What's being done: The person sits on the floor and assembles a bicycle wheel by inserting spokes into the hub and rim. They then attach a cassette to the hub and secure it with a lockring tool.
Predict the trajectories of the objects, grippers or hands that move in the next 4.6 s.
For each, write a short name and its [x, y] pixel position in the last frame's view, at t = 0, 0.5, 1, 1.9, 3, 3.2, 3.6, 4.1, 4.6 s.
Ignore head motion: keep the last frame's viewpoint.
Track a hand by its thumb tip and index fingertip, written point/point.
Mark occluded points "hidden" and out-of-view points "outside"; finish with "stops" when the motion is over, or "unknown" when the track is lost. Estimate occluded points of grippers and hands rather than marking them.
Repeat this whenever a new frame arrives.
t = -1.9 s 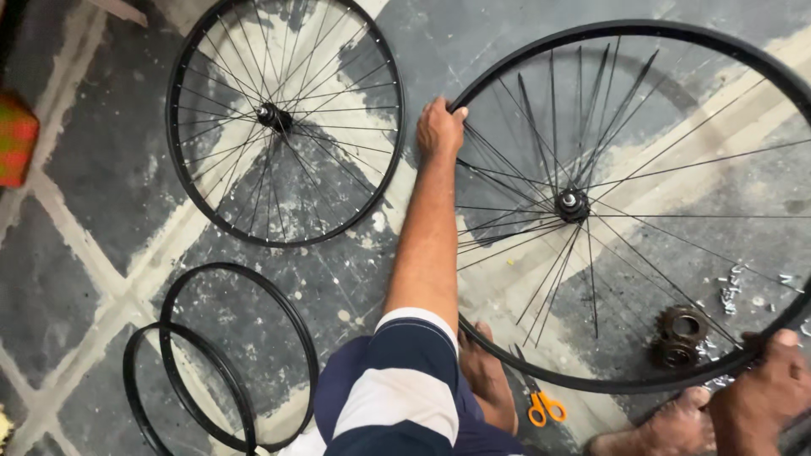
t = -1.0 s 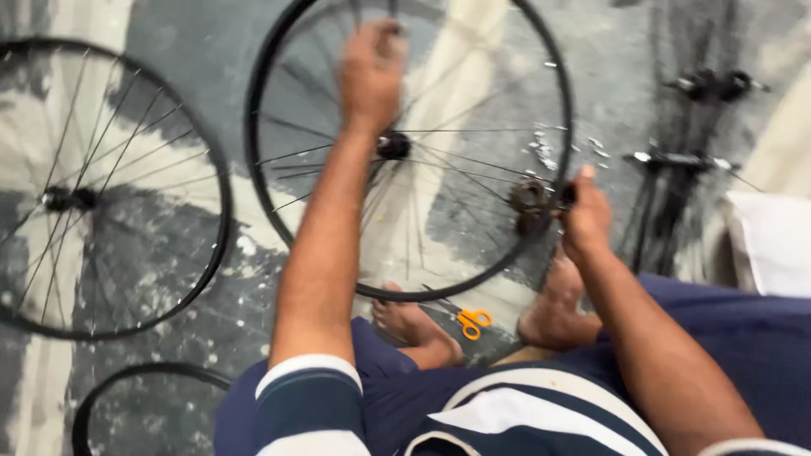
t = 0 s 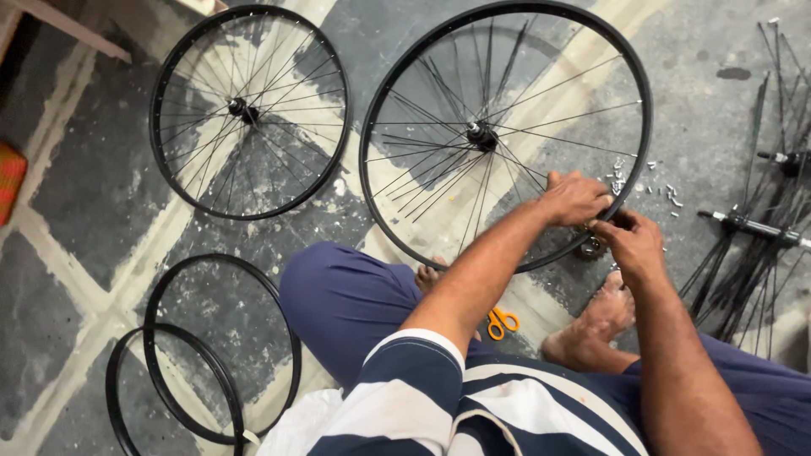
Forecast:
left hand: [607, 204]/[602, 202] [606, 205]/[604, 203] [604, 201]/[601, 199] [584, 214]/[584, 212] [607, 195]/[601, 191] [611, 193]/[603, 190] [609, 194]/[601, 192] [605, 193]/[596, 191] [603, 194]/[594, 192]
right hand: [595, 225]/[596, 215] [596, 224]/[597, 217] [597, 222]/[599, 218] [635, 207]/[637, 200] [628, 211]/[630, 205] [623, 207]/[627, 199] [613, 214]/[617, 209] stops

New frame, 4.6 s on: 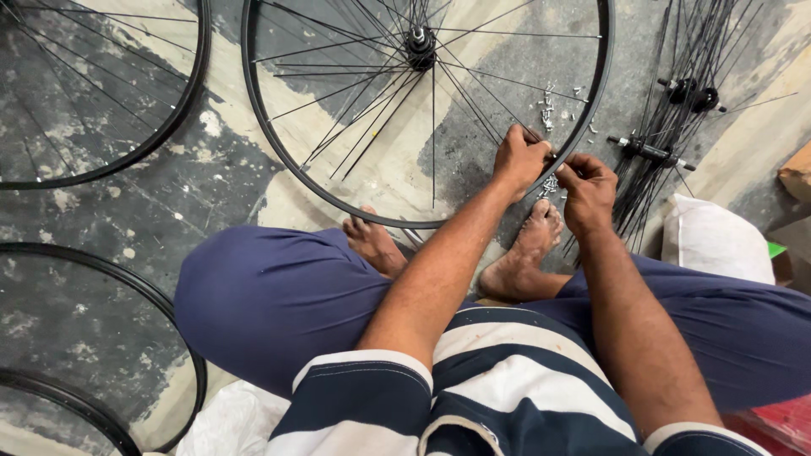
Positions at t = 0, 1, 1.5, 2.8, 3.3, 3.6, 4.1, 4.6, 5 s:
partly laced black bicycle wheel: [423, 52] [433, 54] [442, 63] [452, 49] [453, 59] [468, 70] [473, 74] [473, 81] [476, 87]
left hand: [548, 143]/[535, 140] [549, 149]/[524, 138] [553, 163]/[550, 151] [555, 159]/[554, 146] [521, 5]/[509, 7] outside outside outside outside
right hand: [558, 167]/[562, 162] [550, 167]/[556, 158] [566, 167]/[568, 152] [563, 158]/[562, 151] [579, 151]/[569, 162] [586, 155]/[573, 175] [592, 157]/[579, 174] [595, 160]/[578, 181] [593, 166]/[577, 182]

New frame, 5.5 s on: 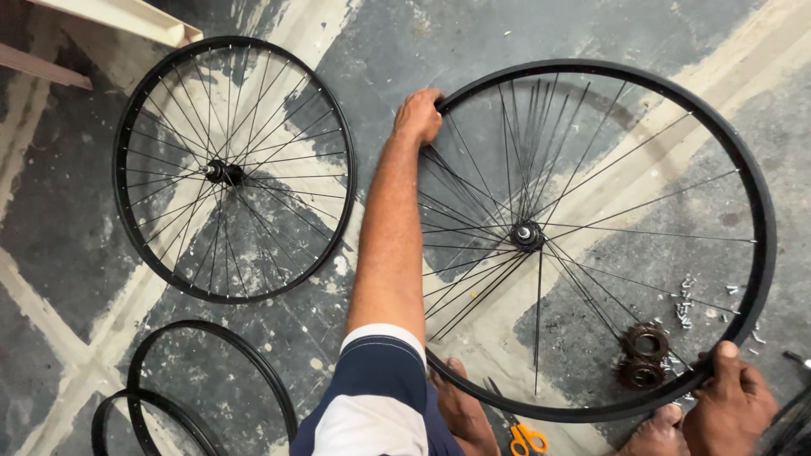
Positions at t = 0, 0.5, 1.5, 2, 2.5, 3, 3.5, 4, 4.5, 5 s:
partly laced black bicycle wheel: [568, 238] [549, 247] [538, 253] [523, 229] [521, 257] [513, 255] [510, 253] [510, 245] [504, 237] [513, 224]
left hand: [430, 111]/[441, 99] [476, 86]/[488, 76] [520, 88]/[538, 74] [660, 163]/[665, 148] [657, 371]/[657, 361] [648, 367]/[639, 355] [668, 324]/[674, 301] [679, 311]/[672, 306] [630, 284]/[622, 266] [493, 274]/[490, 266]
right hand: [725, 355]/[705, 365] [712, 354]/[692, 373] [690, 359]/[674, 374] [697, 341]/[671, 356] [702, 365]/[670, 367] [689, 364]/[659, 368] [683, 362]/[656, 368] [682, 360]/[659, 371] [634, 352]/[639, 372] [628, 342]/[629, 367]

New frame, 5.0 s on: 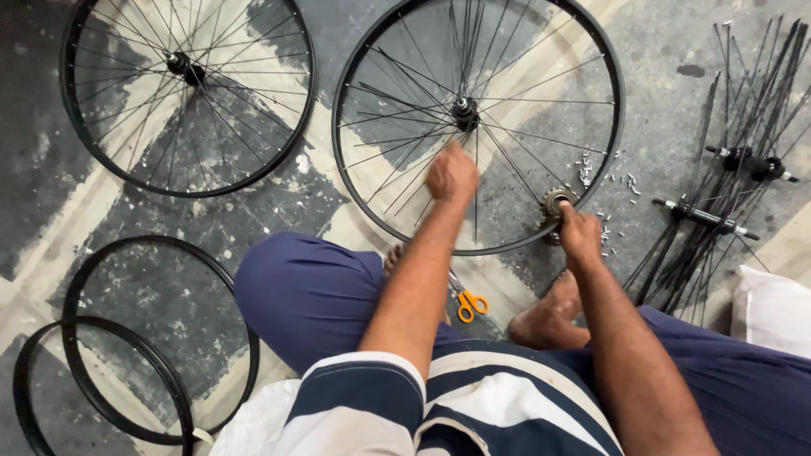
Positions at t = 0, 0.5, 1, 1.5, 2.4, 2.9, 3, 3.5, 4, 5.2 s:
partly laced black bicycle wheel: [474, 117] [491, 119] [486, 117] [492, 117] [495, 114] [477, 115] stops
left hand: [458, 155]/[455, 153] [458, 129]/[460, 129] [453, 120]/[446, 121] [508, 191]/[512, 194] [556, 220]/[549, 221] [577, 196]/[574, 198] [578, 195]/[575, 198] stops
right hand: [564, 205]/[564, 229] [582, 210]/[575, 231] [581, 210]/[577, 233] [583, 205]/[579, 228] [596, 204]/[586, 217] [610, 215]/[609, 211] [608, 209]/[606, 212] [591, 215]/[595, 208] [590, 214]/[596, 211] [588, 208]/[589, 203]

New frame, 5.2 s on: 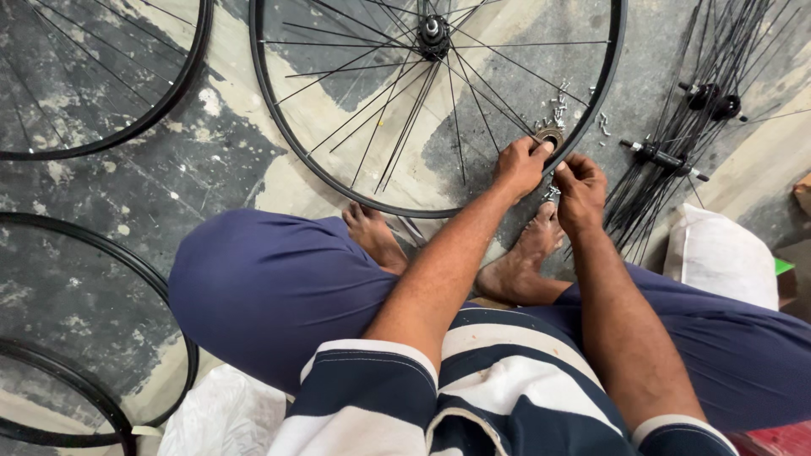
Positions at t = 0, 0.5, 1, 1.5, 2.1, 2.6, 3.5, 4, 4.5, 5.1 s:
partly laced black bicycle wheel: [435, 44] [436, 42] [426, 28] [431, 59] [434, 58] [444, 55] [441, 55] [435, 58] [441, 56] [449, 55]
left hand: [550, 144]/[542, 149] [546, 147]/[539, 150] [543, 155]/[543, 135] [530, 173]/[524, 162] [532, 170]/[526, 162] [537, 171]/[532, 161] [539, 165]/[531, 164] [542, 163]/[533, 158] [550, 159]/[537, 155] [552, 158]/[545, 149]
right hand: [556, 164]/[557, 159] [553, 167]/[554, 162] [539, 169]/[542, 161] [529, 180]/[532, 171] [533, 178]/[537, 170] [539, 175]/[542, 167] [537, 178]/[541, 167] [547, 182]/[546, 170] [562, 182]/[560, 168] [574, 169]/[571, 167]

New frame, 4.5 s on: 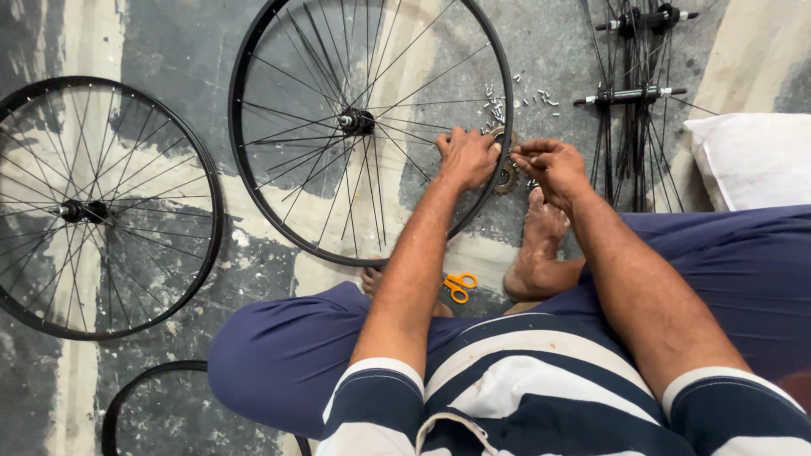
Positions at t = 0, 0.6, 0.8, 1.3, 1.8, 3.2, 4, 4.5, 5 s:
partly laced black bicycle wheel: [366, 120] [367, 118] [365, 121] [369, 112] [357, 109] [350, 116] [358, 114] stops
left hand: [498, 147]/[491, 147] [499, 145]/[495, 139] [497, 146]/[488, 140] [478, 162]/[473, 163] [478, 154]/[473, 149] [473, 145]/[462, 134] [487, 155]/[486, 138] stops
right hand: [532, 157]/[524, 146] [533, 141]/[533, 140] [537, 135]/[537, 136] [509, 155]/[506, 149] [506, 157]/[503, 150] [497, 157]/[499, 151] [497, 165]/[500, 158] stops

